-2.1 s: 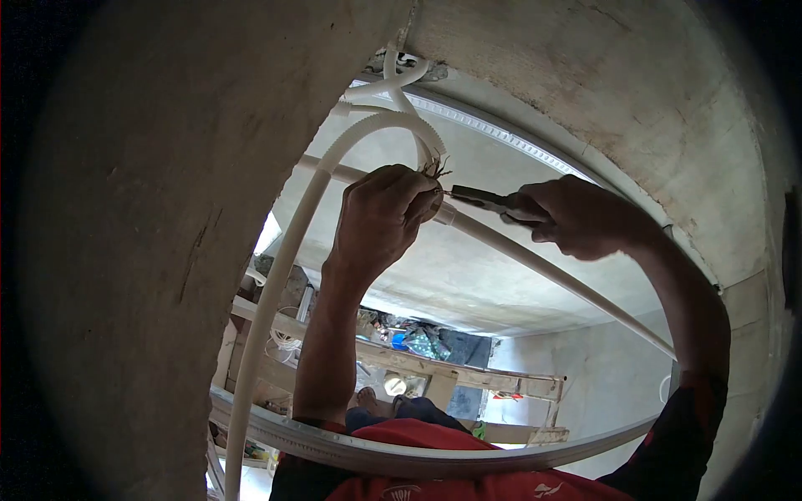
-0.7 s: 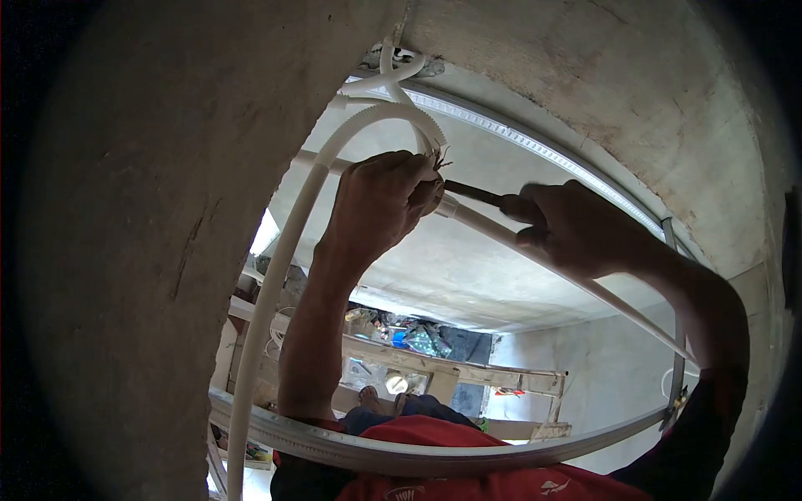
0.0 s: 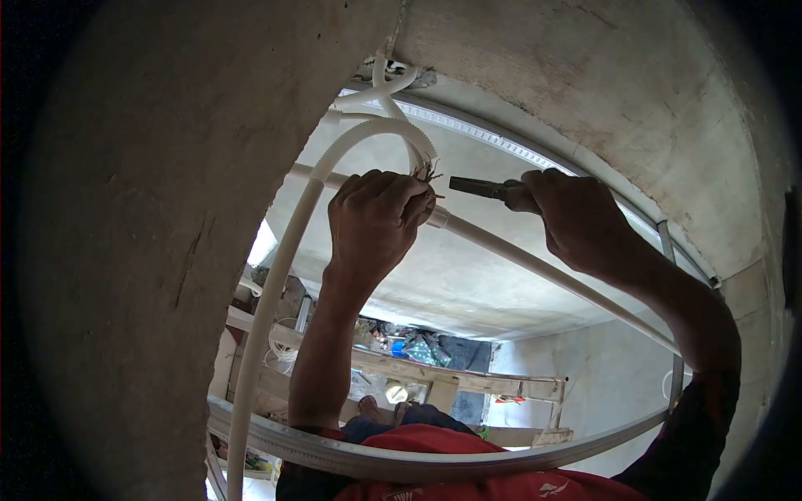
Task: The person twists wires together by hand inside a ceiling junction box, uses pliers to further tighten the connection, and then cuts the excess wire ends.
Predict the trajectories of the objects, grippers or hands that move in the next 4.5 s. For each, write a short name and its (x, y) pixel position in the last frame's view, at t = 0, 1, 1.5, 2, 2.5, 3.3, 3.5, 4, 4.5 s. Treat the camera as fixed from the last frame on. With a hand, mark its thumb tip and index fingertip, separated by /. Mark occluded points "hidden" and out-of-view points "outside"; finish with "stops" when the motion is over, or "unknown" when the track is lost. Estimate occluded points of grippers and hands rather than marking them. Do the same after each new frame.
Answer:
combination pliers: (514, 194) (499, 191) (501, 192) (496, 199) (497, 197) (507, 197) (511, 190) (507, 192) (506, 211)
right hand: (536, 209)/(540, 194) (499, 199)/(515, 154) (502, 200)/(511, 150) (499, 208)/(498, 155) (515, 211)/(519, 169) (533, 216)/(518, 200) (540, 196)/(528, 159) (509, 204)/(529, 159) (517, 222)/(532, 213)

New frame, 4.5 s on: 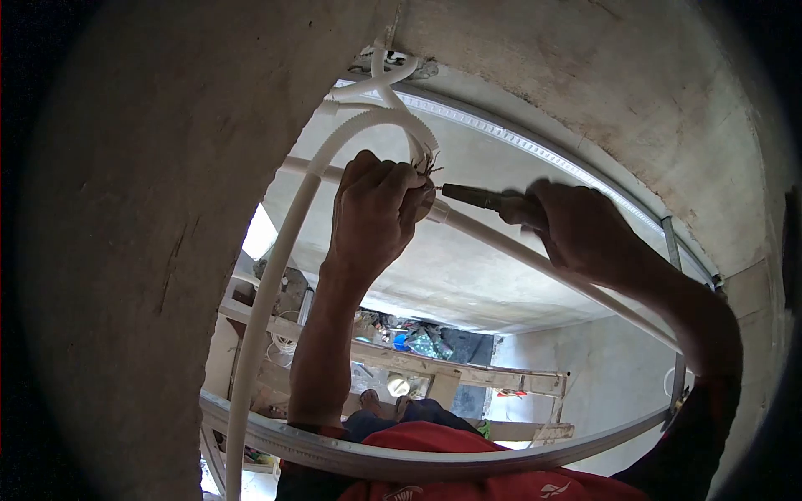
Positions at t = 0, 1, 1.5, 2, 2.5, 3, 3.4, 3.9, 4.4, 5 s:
combination pliers: (509, 205) (512, 190) (506, 186) (505, 184) (492, 240) (484, 248) (445, 270) (435, 279) (485, 247) (504, 234)
bundle of electrical wires: (429, 170) (426, 171) (427, 171) (426, 171) (426, 172) (419, 179) (417, 181) (416, 185) (417, 185) (427, 177)
left hand: (428, 185)/(419, 181) (424, 184)/(421, 178) (422, 184)/(419, 180) (423, 185)/(415, 182) (424, 187)/(414, 182) (394, 225)/(363, 204) (400, 208)/(383, 183) (394, 204)/(393, 176) (395, 192)/(408, 171) (419, 181)/(415, 167)
right hand: (520, 217)/(536, 208) (532, 201)/(540, 167) (513, 190)/(536, 152) (522, 174)/(538, 145) (501, 268)/(506, 291) (481, 275)/(481, 287) (454, 284)/(422, 313) (440, 308)/(414, 305) (513, 302)/(516, 227) (516, 280)/(534, 238)

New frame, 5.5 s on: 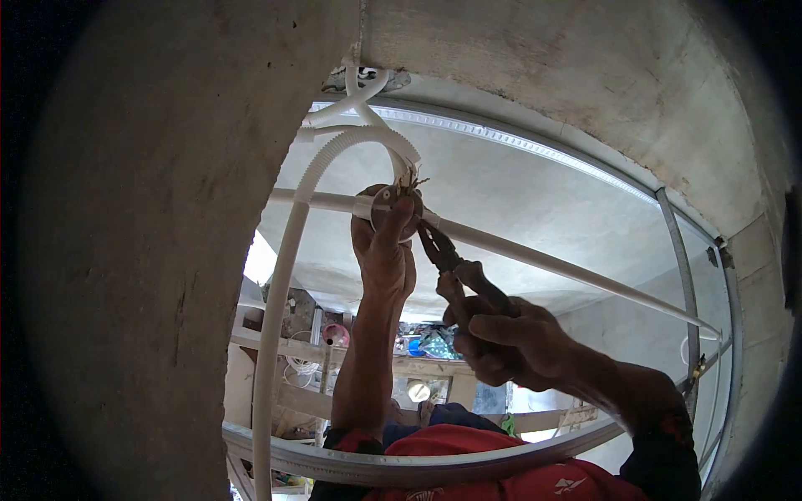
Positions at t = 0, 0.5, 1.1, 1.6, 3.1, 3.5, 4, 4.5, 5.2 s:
combination pliers: (459, 278) (451, 280) (558, 346) (574, 364) (430, 121) (443, 151) (421, 166) (411, 146) (396, 177)
left hand: (403, 203)/(393, 185) (387, 199)/(388, 181) (396, 300)/(395, 274) (392, 475)/(383, 464) (392, 210)/(391, 191) (390, 206)/(392, 192) (408, 207)/(402, 193) (411, 196)/(398, 199) (397, 201)/(390, 197)
right hand: (472, 317)/(457, 324) (462, 309)/(440, 311) (554, 375)/(544, 345) (572, 368)/(573, 349) (431, 155)/(416, 132) (433, 186)/(433, 162) (412, 201)/(406, 180) (414, 163)/(405, 149) (393, 191)/(391, 172)

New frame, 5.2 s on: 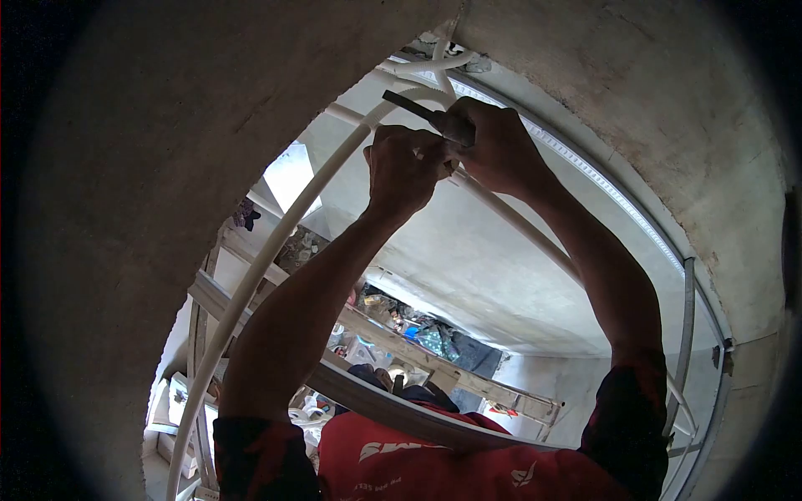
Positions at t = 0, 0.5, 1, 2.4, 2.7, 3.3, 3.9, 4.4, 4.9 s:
combination pliers: (449, 125) (463, 110) (459, 128) (467, 152) (478, 129) (479, 123) (471, 115) (476, 119) (515, 108)
left hand: (443, 148)/(439, 144) (451, 153)/(448, 152) (455, 150)/(457, 140) (437, 141)/(452, 142) stops
right hand: (443, 135)/(446, 121) (450, 133)/(455, 126) (450, 127)/(443, 115) (469, 149)/(457, 125) (467, 133)/(466, 118) (465, 143)/(472, 129) (463, 138)/(466, 135) (460, 140)/(464, 136) (496, 116)/(500, 116)

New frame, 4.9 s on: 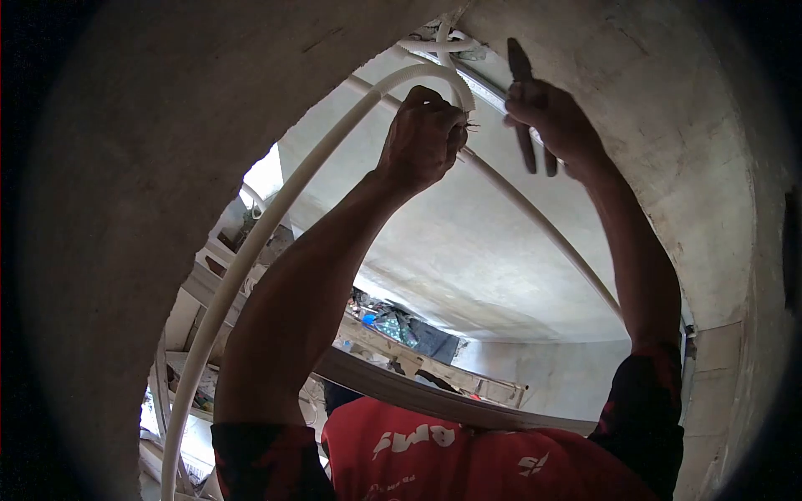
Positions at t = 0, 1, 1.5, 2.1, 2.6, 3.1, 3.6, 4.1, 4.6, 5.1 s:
combination pliers: (526, 95) (524, 120) (517, 115) (515, 109) (520, 110) (517, 111) (518, 114) (520, 110) (518, 114) (520, 120)
right hand: (509, 101)/(510, 101) (531, 116)/(520, 82) (521, 113)/(516, 80) (526, 100)/(517, 70) (527, 105)/(530, 79) (526, 106)/(529, 79) (530, 106)/(530, 88) (529, 102)/(534, 78) (527, 109)/(530, 83) (534, 110)/(536, 96)

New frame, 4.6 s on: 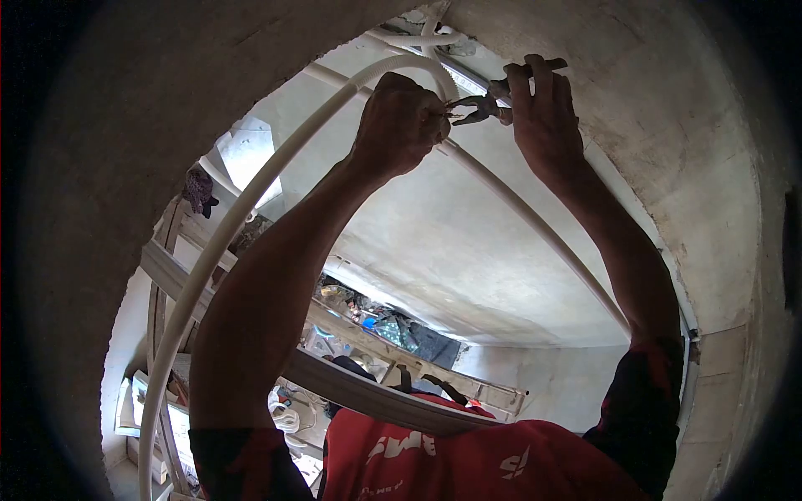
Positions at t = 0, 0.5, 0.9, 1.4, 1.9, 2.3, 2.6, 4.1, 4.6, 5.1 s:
combination pliers: (503, 103) (505, 108) (509, 119) (507, 147) (516, 136) (520, 127) (511, 126) (498, 114) (507, 138) (520, 104)
right hand: (513, 97)/(514, 68) (519, 98)/(520, 81) (534, 118)/(523, 98) (523, 184)/(505, 167) (530, 163)/(513, 142) (542, 145)/(526, 116) (529, 148)/(519, 126) (518, 122)/(530, 97) (525, 161)/(530, 164) (551, 109)/(532, 72)

